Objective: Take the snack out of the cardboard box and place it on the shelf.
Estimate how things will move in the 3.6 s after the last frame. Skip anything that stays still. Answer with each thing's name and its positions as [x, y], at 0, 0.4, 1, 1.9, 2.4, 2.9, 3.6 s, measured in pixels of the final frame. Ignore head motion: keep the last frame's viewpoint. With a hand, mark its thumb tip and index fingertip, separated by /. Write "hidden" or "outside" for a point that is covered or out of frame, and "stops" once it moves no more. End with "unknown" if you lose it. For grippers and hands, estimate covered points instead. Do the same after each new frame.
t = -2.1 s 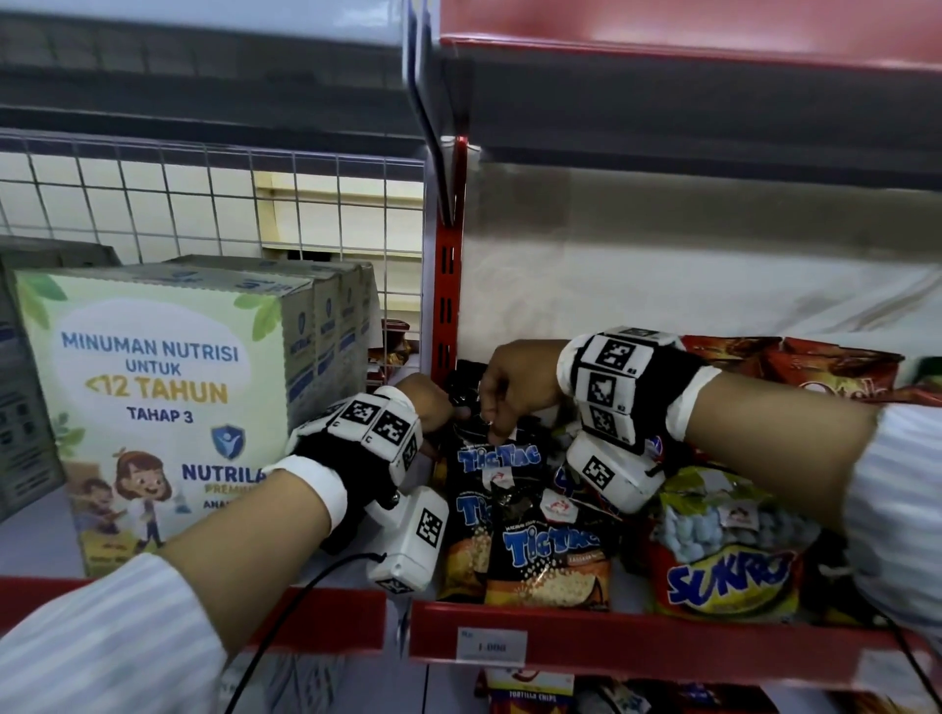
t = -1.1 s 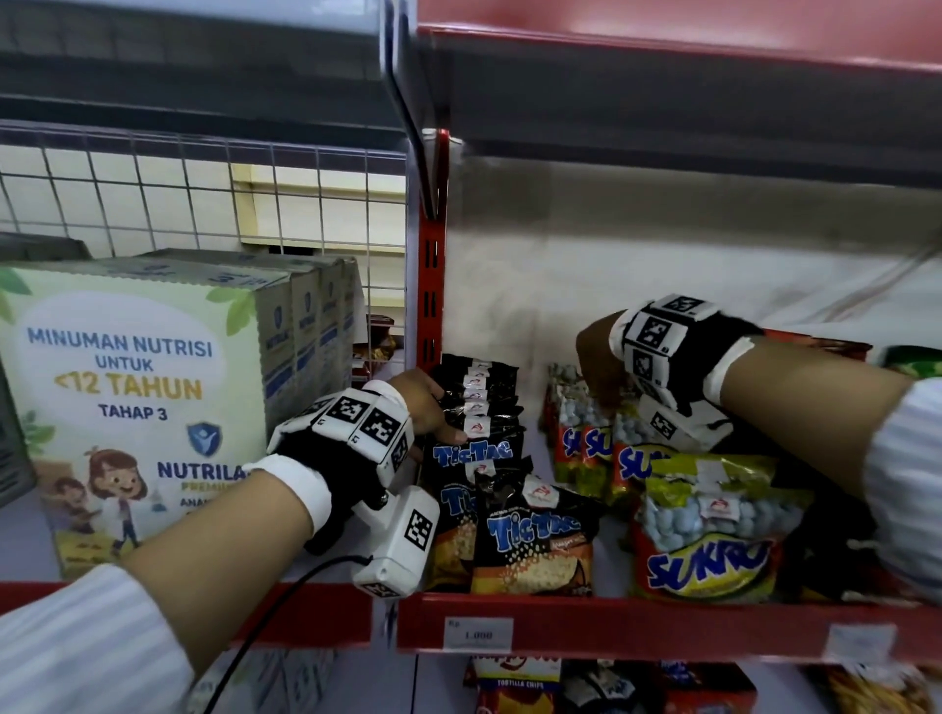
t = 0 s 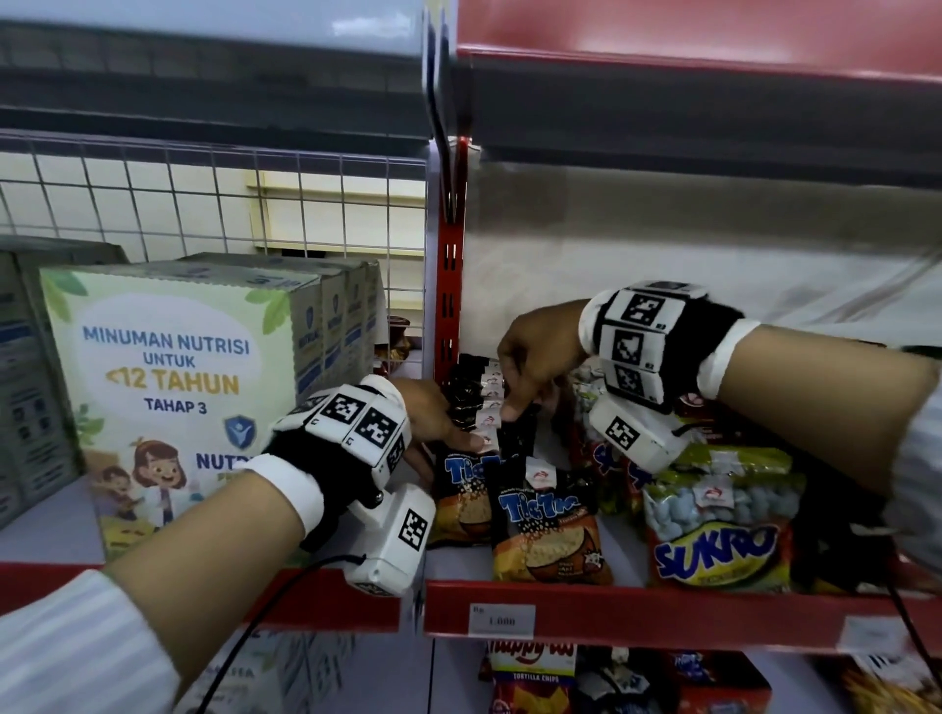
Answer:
black Tic Tac snack packet: [548, 523] [528, 521] [496, 526] [491, 384] [487, 511] [488, 515] [510, 508]
black Tic Tac snack packet: [471, 493] [461, 486] [472, 471] [491, 449] stops
left hand: [491, 438]/[456, 430] [484, 430]/[461, 430] [447, 344]/[438, 391] [487, 400]/[468, 353] [480, 503]/[476, 466] [476, 495]/[458, 456] [627, 409]/[599, 406]
right hand: [500, 423]/[516, 403] [514, 469]/[530, 453] [502, 485]/[510, 463] [511, 374]/[501, 362] [535, 414]/[506, 397] [577, 379]/[553, 366] [742, 541]/[700, 454]

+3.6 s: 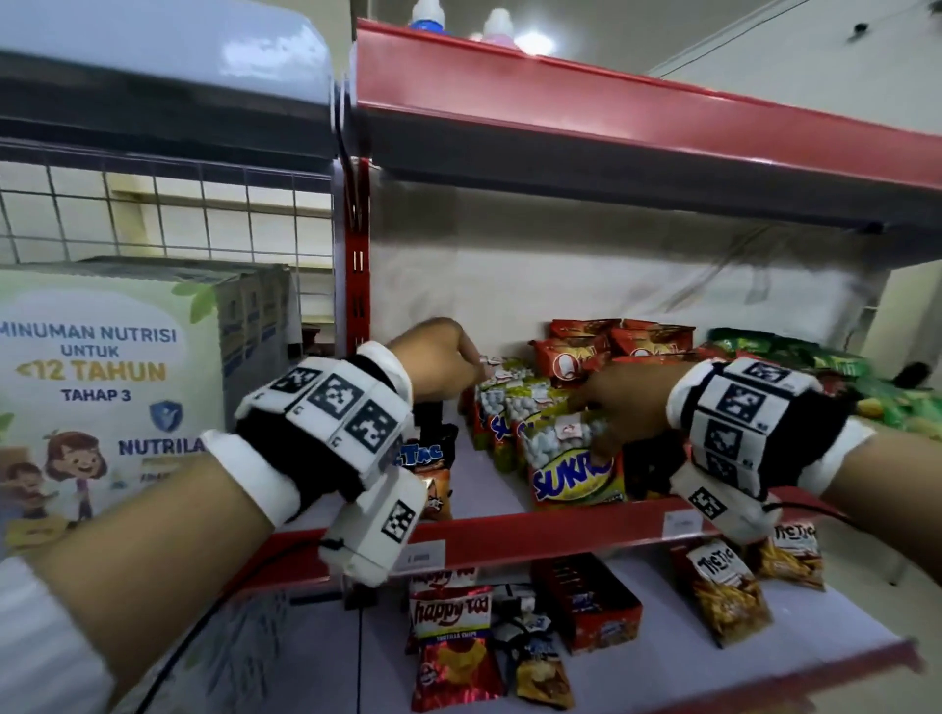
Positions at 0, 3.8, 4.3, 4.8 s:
left hand: [505, 373]/[486, 374] [473, 338]/[468, 336] unknown
right hand: [592, 464]/[565, 410] [508, 358]/[507, 349] [523, 383]/[506, 375] [507, 389]/[503, 375]

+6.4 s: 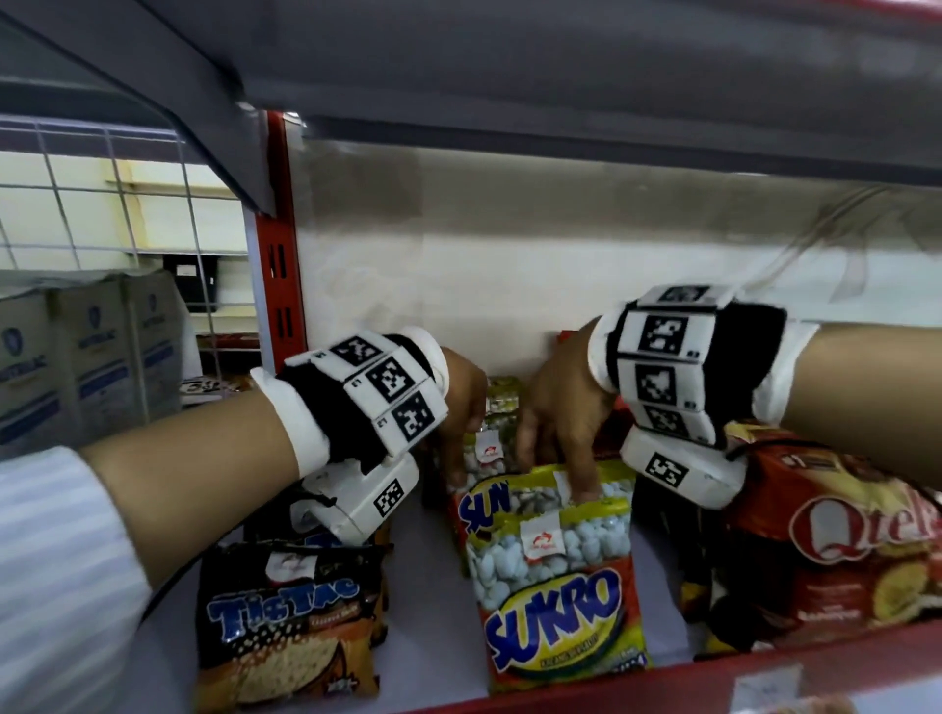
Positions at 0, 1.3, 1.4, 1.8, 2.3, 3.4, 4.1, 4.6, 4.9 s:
yellow Sukro snack packet: [556, 596] [556, 596] [556, 596] [563, 604] [521, 583] [543, 587] [549, 595] [549, 595] [543, 578]
yellow Sukro snack packet: [559, 487] [495, 512] [498, 510] [509, 521] [509, 521] [509, 521] [509, 521] [509, 521] [528, 553]
yellow Sukro snack packet: [489, 478] [474, 476] [477, 473] [520, 474] stops
yellow Sukro snack packet: hidden hidden hidden [484, 433] [471, 428] [478, 429] [485, 435] [510, 442] [510, 442]
left hand: [468, 471]/[456, 445] [468, 470]/[463, 464] [473, 439]/[456, 439] [507, 427]/[507, 411] [475, 431]/[477, 419] [474, 390]/[471, 390] [431, 407]/[433, 404] [503, 406]/[485, 401] [477, 485]/[482, 458]
right hand: [578, 500]/[537, 494] [504, 497]/[500, 478] [506, 475]/[506, 461] [546, 588]/[545, 523] [503, 571]/[498, 500] [530, 572]/[536, 509] [501, 429]/[493, 417] [521, 425]/[526, 414] unknown

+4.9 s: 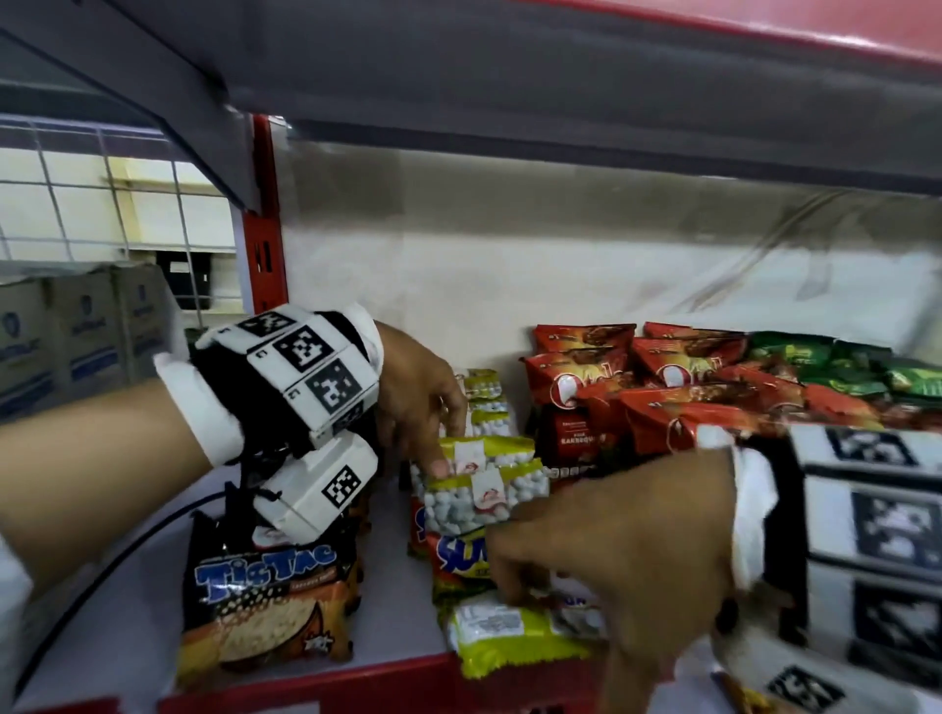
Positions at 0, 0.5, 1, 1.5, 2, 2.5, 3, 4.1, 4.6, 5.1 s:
yellow Sukro snack packet: [514, 559] [511, 541] [499, 542] [494, 552] [494, 541] [473, 516] [478, 528] [485, 548] stops
yellow Sukro snack packet: [478, 518] [456, 521] [474, 464] stops
left hand: [449, 468]/[455, 444] [505, 442]/[459, 445] [464, 505]/[463, 462] [472, 492]/[457, 422] [494, 596]/[516, 509] [473, 566]/[459, 460] [495, 578]/[470, 461] [448, 342]/[419, 394] [440, 329]/[406, 365] [435, 324]/[414, 364]

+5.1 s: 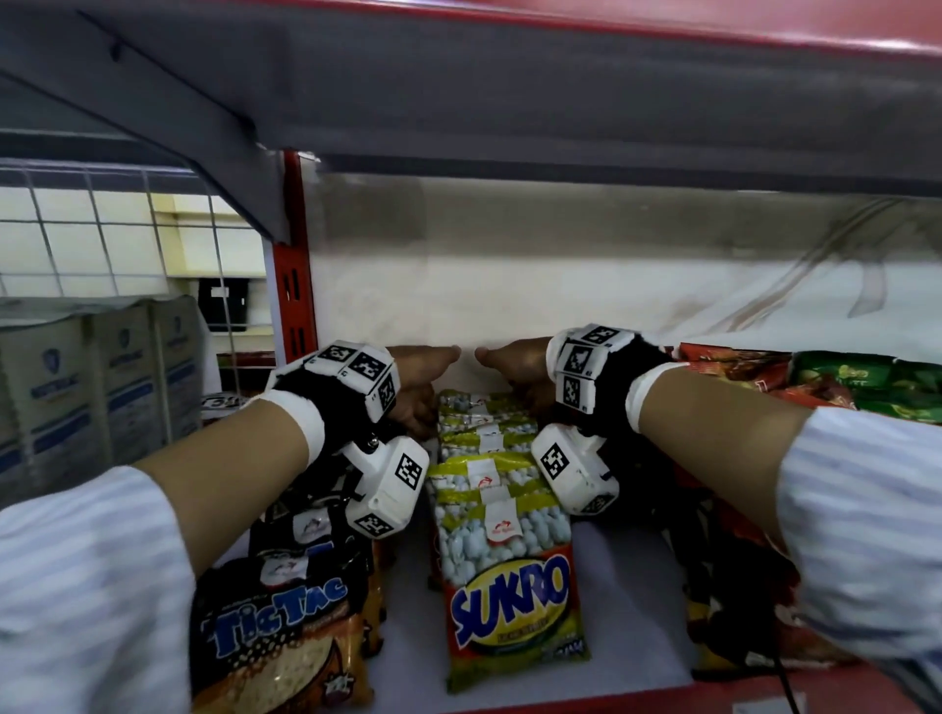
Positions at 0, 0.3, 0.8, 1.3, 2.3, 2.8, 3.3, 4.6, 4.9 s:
yellow Sukro snack packet: [509, 589] [509, 589] [509, 589] [514, 591] [497, 563] stops
left hand: [459, 348]/[439, 388] [458, 333]/[424, 374] [486, 474]/[456, 456] [456, 562]/[434, 468] [280, 512]/[238, 464] [634, 457]/[619, 443] [692, 339]/[692, 342] [580, 389]/[579, 370] [590, 390]/[572, 368]
right hand: [494, 345]/[508, 372] [474, 336]/[506, 359] [484, 491]/[482, 410] [494, 546]/[520, 430] [551, 601]/[598, 484] [932, 483]/[922, 482] outside [607, 324]/[597, 322] [618, 336]/[594, 334]

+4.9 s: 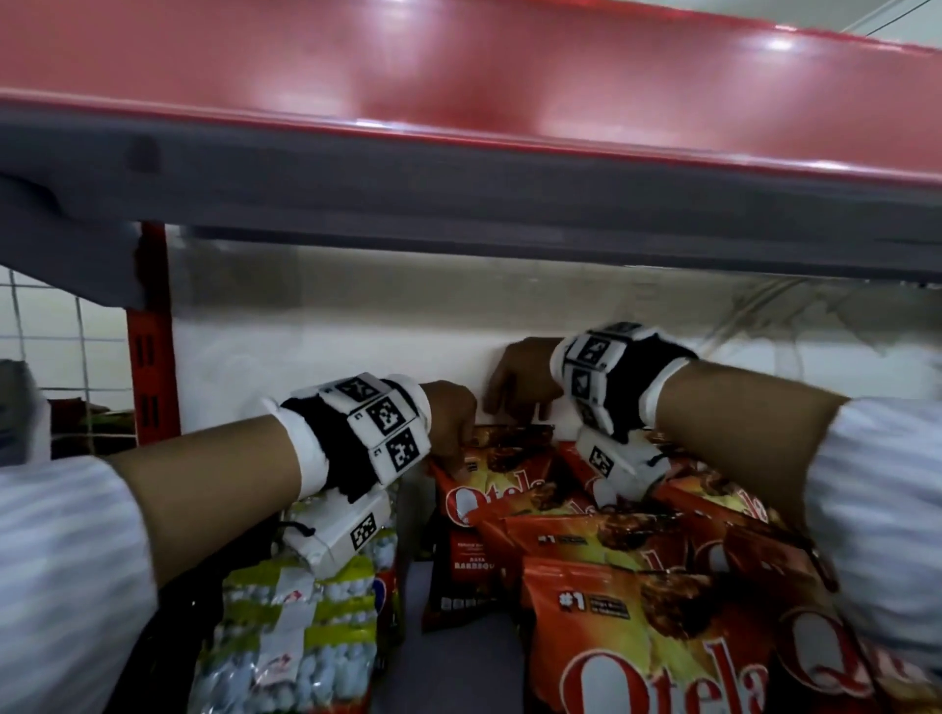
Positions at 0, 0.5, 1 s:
red Qtela chip bag: [480, 523] [488, 538] [457, 551]
left hand: [467, 475]/[458, 447] [520, 504]/[486, 507] [485, 503]/[491, 500]
right hand: [512, 413]/[492, 408] [546, 439]/[524, 415] [510, 466]/[491, 426]

